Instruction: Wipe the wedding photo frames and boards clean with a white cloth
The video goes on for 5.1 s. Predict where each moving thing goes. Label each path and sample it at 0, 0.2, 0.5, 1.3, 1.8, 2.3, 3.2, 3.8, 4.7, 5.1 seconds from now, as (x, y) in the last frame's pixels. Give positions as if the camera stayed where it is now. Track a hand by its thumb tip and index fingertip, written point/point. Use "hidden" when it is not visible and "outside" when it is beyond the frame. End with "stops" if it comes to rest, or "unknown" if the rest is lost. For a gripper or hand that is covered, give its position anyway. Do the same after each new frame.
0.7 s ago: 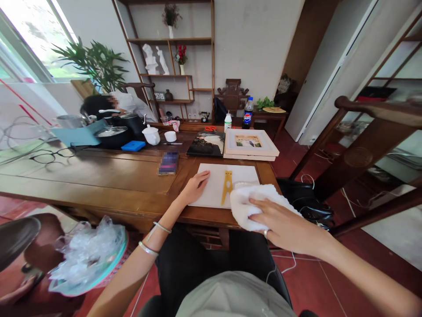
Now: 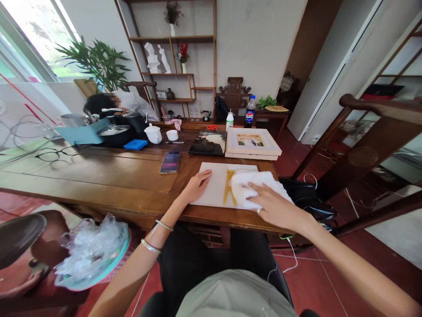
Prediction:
white cloth: (257, 188) (260, 207) (254, 174) (252, 179) (247, 185) (244, 172) (239, 172) (237, 179) (235, 186) (231, 172)
right hand: (260, 208)/(245, 206) (271, 231)/(253, 231) (248, 182)/(244, 177) (243, 185)/(239, 182) (243, 204)/(229, 198) (237, 182)/(227, 179) (236, 186)/(224, 184) (234, 194)/(224, 191) (231, 202)/(221, 198) (218, 186)/(215, 183)

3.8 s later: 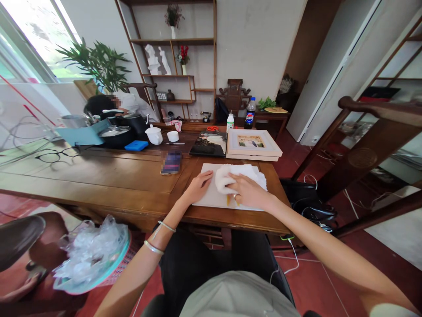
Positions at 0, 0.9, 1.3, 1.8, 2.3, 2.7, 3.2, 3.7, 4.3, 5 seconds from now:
white cloth: (239, 180) (238, 187) (232, 173) (237, 184) (214, 165) (255, 170) (265, 192) (255, 173) (253, 173) (257, 193)
right hand: (237, 194)/(226, 192) (234, 203)/(223, 199) (220, 187)/(217, 184) (231, 194)/(222, 190) (202, 164)/(204, 164) (245, 166)/(245, 170) (258, 199)/(253, 194) (252, 185)/(244, 186) (245, 182)/(241, 180) (252, 207)/(245, 204)

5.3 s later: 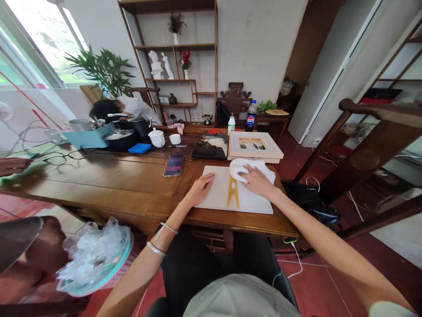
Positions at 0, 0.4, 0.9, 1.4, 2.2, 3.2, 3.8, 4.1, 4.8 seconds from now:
white cloth: (251, 172) (252, 197) (247, 168) (253, 204) (251, 187) (244, 195) (235, 172) (234, 202) (237, 185)
right hand: (247, 182)/(238, 175) (262, 217)/(246, 211) (243, 179)/(237, 173) (267, 228)/(247, 225) (255, 203)/(242, 197) (248, 218)/(228, 213) (226, 181)/(220, 178) (226, 225)/(215, 216) (230, 200)/(223, 199)

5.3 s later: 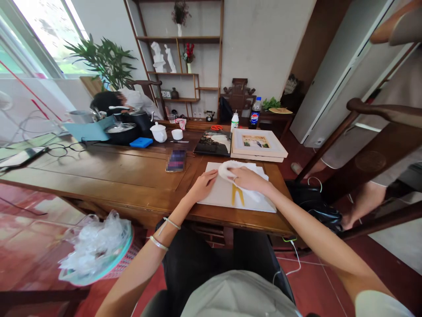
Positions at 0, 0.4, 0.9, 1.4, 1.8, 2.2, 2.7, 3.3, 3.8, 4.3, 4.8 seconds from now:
white cloth: (241, 175) (223, 166) (263, 177) (260, 177) (261, 179) (265, 185) (261, 182) (256, 170) (257, 196) (253, 169) (247, 188)
right hand: (234, 178)/(227, 177) (214, 164)/(214, 166) (259, 181)/(252, 178) (257, 185)/(249, 182) (264, 195)/(249, 193) (263, 198)/(256, 197) (264, 201)/(248, 193) (247, 181)/(243, 176) (260, 220)/(246, 212) (242, 174)/(240, 170) (248, 208)/(232, 202)

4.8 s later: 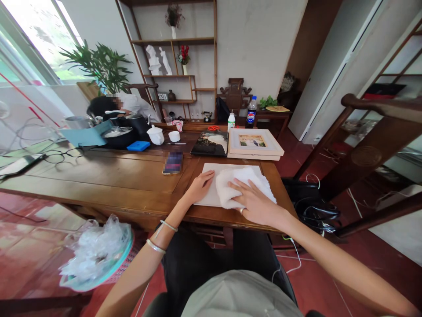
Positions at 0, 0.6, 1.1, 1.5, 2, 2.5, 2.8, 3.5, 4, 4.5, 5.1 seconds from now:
white cloth: (243, 188) (240, 167) (237, 194) (233, 171) (235, 194) (235, 172) (236, 196) (218, 165) (253, 169) (265, 202) (255, 171)
right hand: (245, 207)/(229, 202) (234, 177)/(225, 172) (230, 215)/(220, 206) (220, 181)/(218, 176) (228, 215)/(219, 207) (224, 184)/(220, 180) (222, 216)/(218, 206) (206, 162)/(208, 164) (242, 167)/(242, 170) (263, 212)/(250, 213) (254, 183)/(242, 179)

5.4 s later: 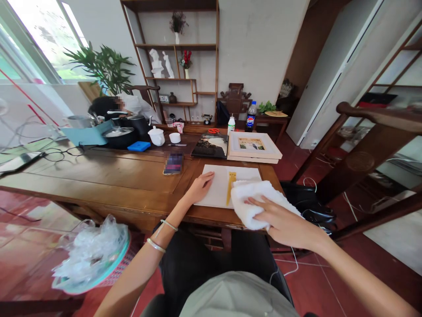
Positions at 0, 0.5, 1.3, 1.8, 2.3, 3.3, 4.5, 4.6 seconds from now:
white cloth: (260, 203) (254, 171) (252, 178) (246, 184) (238, 177) (237, 175) (233, 188) (236, 197)
right hand: (273, 223)/(253, 224) (247, 179)/(241, 174) (243, 186)/(240, 181) (243, 202)/(231, 198) (229, 189)/(220, 184) (226, 185)/(221, 182) (223, 207)/(218, 201) (225, 221)/(219, 211)

